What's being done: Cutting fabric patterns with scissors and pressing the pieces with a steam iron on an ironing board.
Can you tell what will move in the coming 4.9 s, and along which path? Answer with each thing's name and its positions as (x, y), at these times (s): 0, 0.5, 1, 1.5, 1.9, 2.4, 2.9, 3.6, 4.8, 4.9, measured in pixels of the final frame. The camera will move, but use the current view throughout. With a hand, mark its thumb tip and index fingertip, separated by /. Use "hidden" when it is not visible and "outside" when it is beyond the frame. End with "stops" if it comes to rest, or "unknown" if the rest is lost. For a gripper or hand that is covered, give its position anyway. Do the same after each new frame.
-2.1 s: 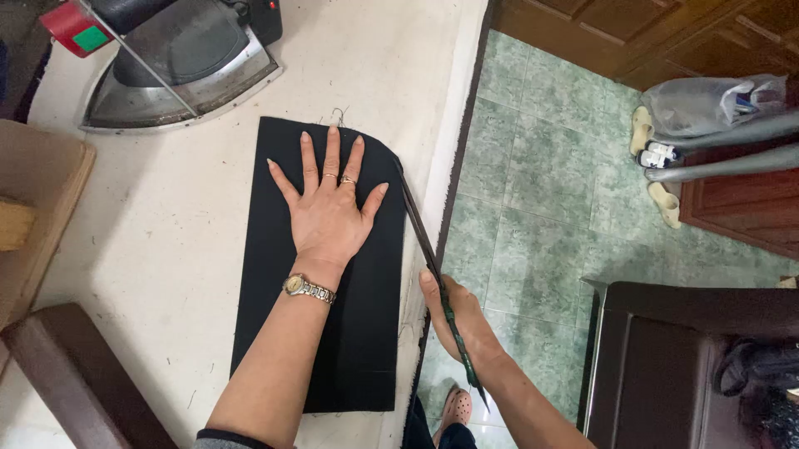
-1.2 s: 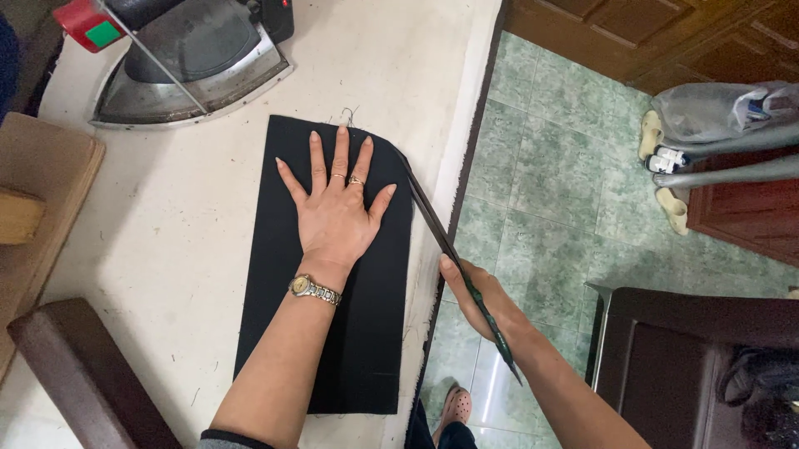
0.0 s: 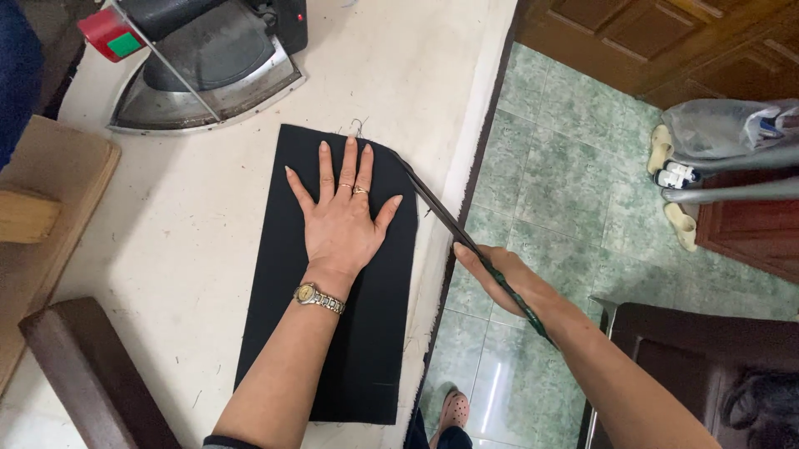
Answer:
green-handled tailor scissors: (464, 239) (468, 218) (468, 203) (475, 194) (465, 184) (512, 85) outside outside stops
folded black fabric piece with one rounded corner: (337, 277) (334, 274) (335, 277) (326, 277) (327, 267) (330, 242) (330, 242) (327, 298) (314, 248) (327, 251)
small curved black fabric scrap: hidden hidden hidden (419, 190) (419, 190) (409, 183) (312, 223) (136, 296) stops
left hand: (400, 197)/(369, 146) (401, 196)/(355, 145) (400, 196)/(355, 144) (397, 199)/(350, 145) (400, 197)/(354, 143) (399, 171)/(377, 158) (318, 157)/(310, 164) (258, 353)/(237, 353) (334, 389)/(323, 375) (348, 399)/(335, 381)
right hand: (467, 245)/(462, 262) (460, 221)/(480, 261) (460, 208)/(490, 245) (463, 207)/(471, 238) (463, 196)/(472, 221) (496, 113)/(522, 133) outside (312, 142)/(305, 121) (441, 148)/(424, 155) (449, 149)/(434, 161)

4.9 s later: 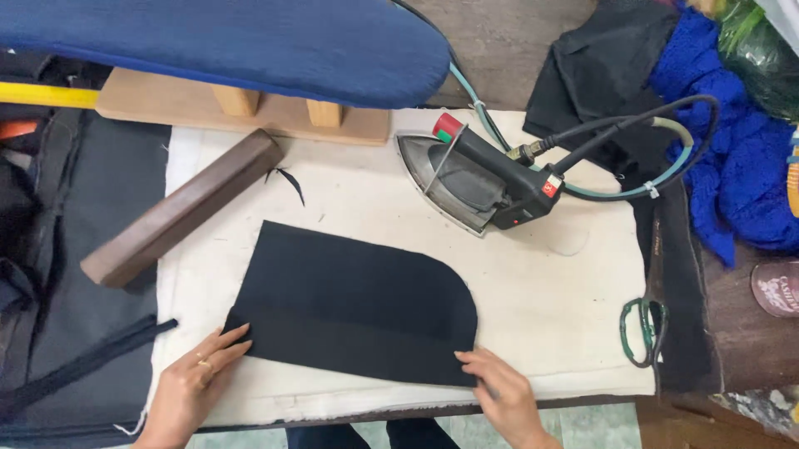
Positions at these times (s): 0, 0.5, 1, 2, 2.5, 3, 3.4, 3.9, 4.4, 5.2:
green-handled tailor scissors: (650, 293) (650, 293) (650, 293) (656, 298) (601, 336) (531, 282) (522, 276) (489, 280) (451, 274) (454, 271)
folded black fabric piece with one rounded corner: (357, 303) (342, 308) (362, 313) (362, 313) (342, 321) (347, 322) (344, 315) (332, 309) stops
left hand: (234, 363)/(249, 346) (379, 332)/(364, 286) (263, 319)/(227, 285) (472, 179)/(490, 141) (486, 351)/(462, 333) (458, 327)/(461, 326) (459, 316)/(458, 323) (461, 318)/(454, 322) (454, 322)/(451, 329) (457, 326)/(454, 332)
right hand: (480, 380)/(463, 369) (381, 335)/(381, 291) (574, 334)/(590, 303) (639, 352)/(669, 319) (610, 344)/(599, 351) (541, 298)/(527, 281) (561, 297)/(527, 272) (511, 293)/(488, 289) (516, 319)/(466, 291) (455, 279)/(470, 294)

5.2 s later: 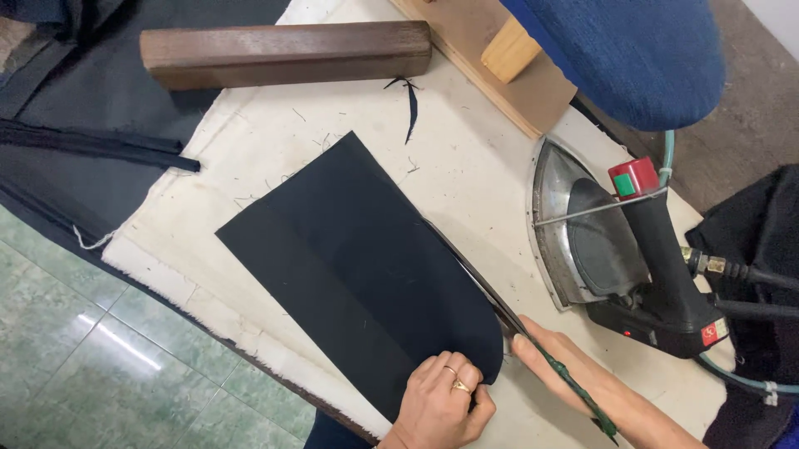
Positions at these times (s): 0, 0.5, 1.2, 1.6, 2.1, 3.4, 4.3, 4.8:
green-handled tailor scissors: (517, 327) (513, 330) (473, 300) (467, 296) (417, 279) (320, 240) (551, 387) (665, 436)
left hand: (476, 383)/(470, 388) (475, 383)/(470, 385) (474, 383)/(466, 387) (474, 383)/(466, 387) (473, 384)/(467, 389) (467, 385)/(463, 390) (464, 327)/(460, 320) (421, 113)/(390, 88)
right hand: (510, 335)/(511, 358) (513, 330)/(514, 354) (486, 311)/(514, 332) (490, 310)/(516, 331) (462, 286)/(495, 312) (425, 254)/(465, 282) (521, 387)/(555, 374) unknown

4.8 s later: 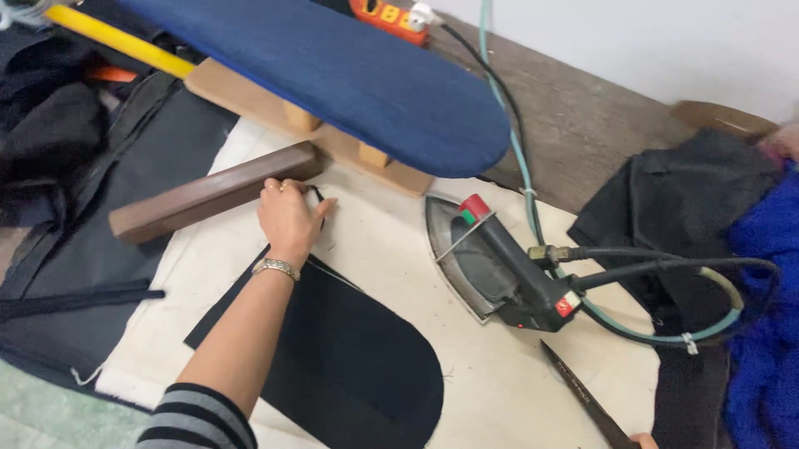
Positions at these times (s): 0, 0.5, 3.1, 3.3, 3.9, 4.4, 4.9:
green-handled tailor scissors: (574, 401) (655, 418) (605, 399) stops
folded black fabric piece with one rounded corner: (331, 355) (331, 355) (362, 344) (337, 338) (315, 332) (163, 295) outside
small curved black fabric scrap: (320, 202) (334, 255) hidden hidden hidden hidden hidden
left hand: (331, 205)/(302, 194) (324, 271)/(321, 261) (246, 285)/(223, 269) (255, 292)/(237, 282) (231, 309)/(255, 274) outside outside

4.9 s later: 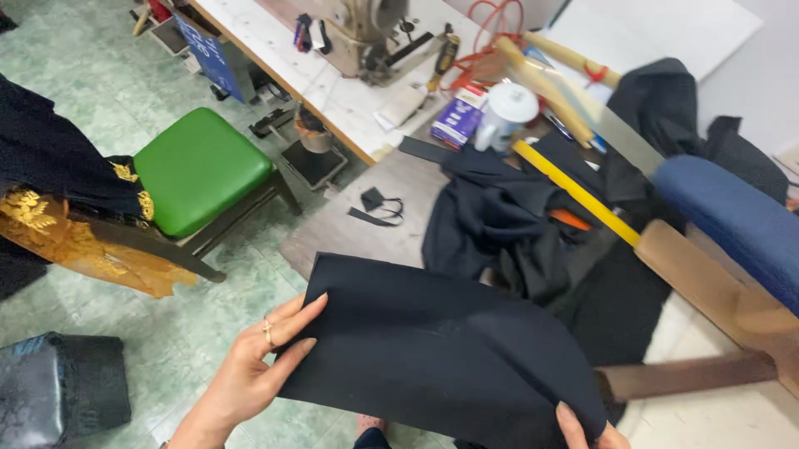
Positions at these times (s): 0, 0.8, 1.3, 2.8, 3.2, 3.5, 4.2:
folded black fabric piece with one rounded corner: (439, 352) (309, 264) (368, 272) (488, 321) hidden hidden hidden
dark wooden pressing block: (687, 375) (687, 375) (687, 375) (732, 384) (678, 337) (723, 361) (723, 361)
left hand: (311, 341)/(325, 301) (226, 272)/(235, 233) (289, 261)/(305, 230) (634, 401)/(669, 373) (608, 332)/(637, 308) outside outside
right hand: (564, 409)/(569, 401) (412, 287)/(423, 312) (445, 317)/(449, 307) outside outside outside outside

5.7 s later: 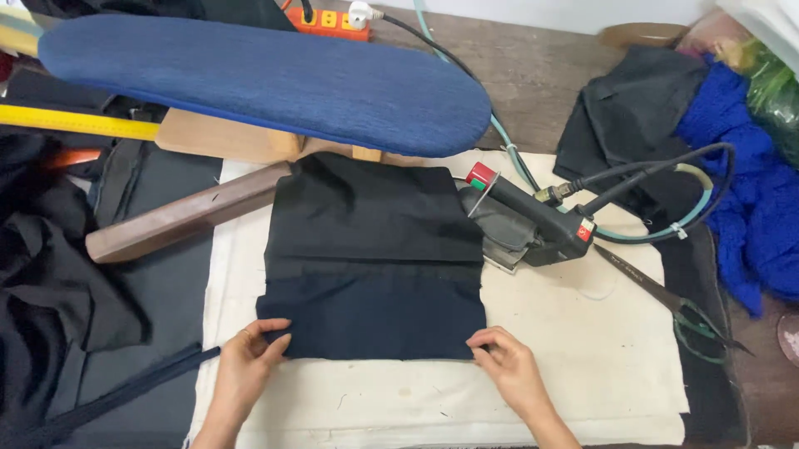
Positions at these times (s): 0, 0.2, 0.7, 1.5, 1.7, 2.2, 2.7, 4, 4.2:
steam iron with red-tipped handle: (524, 224) (524, 224) (521, 223) (589, 256) (550, 328) (547, 335) (363, 308) (359, 346) (341, 375)
wide black and navy fabric piece: (372, 262) (369, 279) (365, 283) (373, 278) (372, 280) (374, 280) (373, 256) stops
left hand: (287, 336)/(288, 325) (276, 380)/(277, 370) (459, 355)/(463, 317) (274, 303)/(251, 303) (287, 303)/(253, 331) (282, 306)/(254, 332) (240, 304)/(235, 303) (203, 380)/(200, 379) (197, 385)/(195, 385)
right hand: (475, 351)/(468, 348) (484, 372)/(473, 373) (486, 206)/(511, 211) (583, 244)/(616, 268) (541, 330)/(555, 327) (511, 335)/(540, 339) (303, 322)/(356, 308) (289, 386)/(356, 355) (277, 442)/(337, 386)

